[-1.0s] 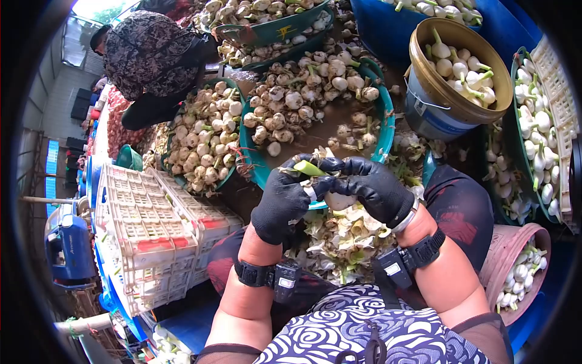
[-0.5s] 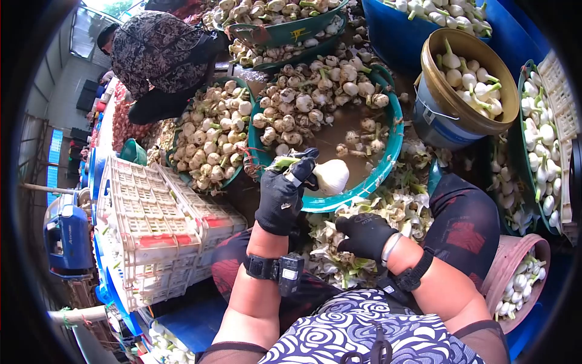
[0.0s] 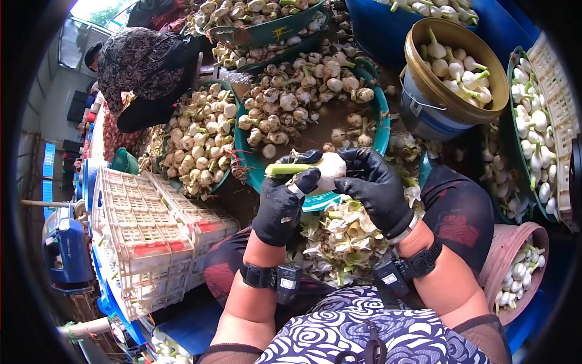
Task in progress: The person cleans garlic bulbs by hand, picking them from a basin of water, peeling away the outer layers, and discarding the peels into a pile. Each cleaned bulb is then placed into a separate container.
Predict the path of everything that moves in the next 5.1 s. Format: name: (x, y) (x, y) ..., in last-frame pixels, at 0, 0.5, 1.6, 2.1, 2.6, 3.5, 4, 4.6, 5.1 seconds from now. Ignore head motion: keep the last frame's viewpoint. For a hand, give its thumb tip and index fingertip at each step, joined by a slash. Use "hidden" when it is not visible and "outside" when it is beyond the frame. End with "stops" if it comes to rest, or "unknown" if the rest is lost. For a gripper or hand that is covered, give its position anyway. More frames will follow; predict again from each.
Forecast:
white garlic bulb with green stem: (328, 170) (334, 169) (334, 177) (341, 196) (384, 63) (467, 61) stops
garlic bulb with green stem: hidden hidden hidden hidden hidden (346, 168) (331, 186) (339, 185) (345, 184)
left hand: (312, 172)/(310, 154) (333, 180)/(327, 166) (331, 177)/(329, 166) (323, 201)/(320, 184) (324, 96)/(326, 75) (329, 178)/(344, 153) (307, 186)/(315, 180) (322, 189)/(325, 181) (327, 189)/(332, 178)
right hand: (339, 180)/(342, 158) (356, 179)/(359, 171) (358, 184)/(363, 181) (365, 169)/(367, 168) (358, 232)/(351, 222) (346, 198)/(357, 146) (327, 201)/(328, 167) (339, 188)/(340, 163) (356, 171)/(341, 176)

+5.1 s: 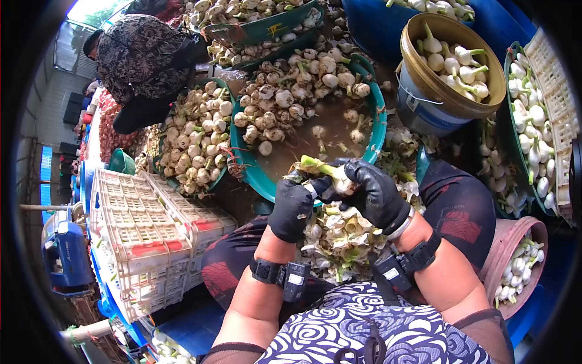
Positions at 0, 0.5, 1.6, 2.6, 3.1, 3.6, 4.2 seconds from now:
garlic bulb with green stem: (342, 179) (349, 180) (340, 189) (440, 51) hidden hidden hidden
round garlic bulb with green stem: (318, 132) (318, 132) (318, 132) (318, 133) (317, 133) (339, 172) (344, 168)
left hand: (324, 184)/(329, 173) (317, 185)/(323, 189) (319, 189)/(324, 179) (311, 105)/(317, 103) (312, 152)/(313, 153) (315, 164)/(326, 159) (325, 176)/(325, 167)
right hand: (353, 166)/(338, 171) (359, 166)/(345, 174) (349, 168)/(332, 181) (353, 220)/(358, 202) (360, 190)/(362, 163) (332, 194)/(341, 153) (341, 185)/(347, 149)

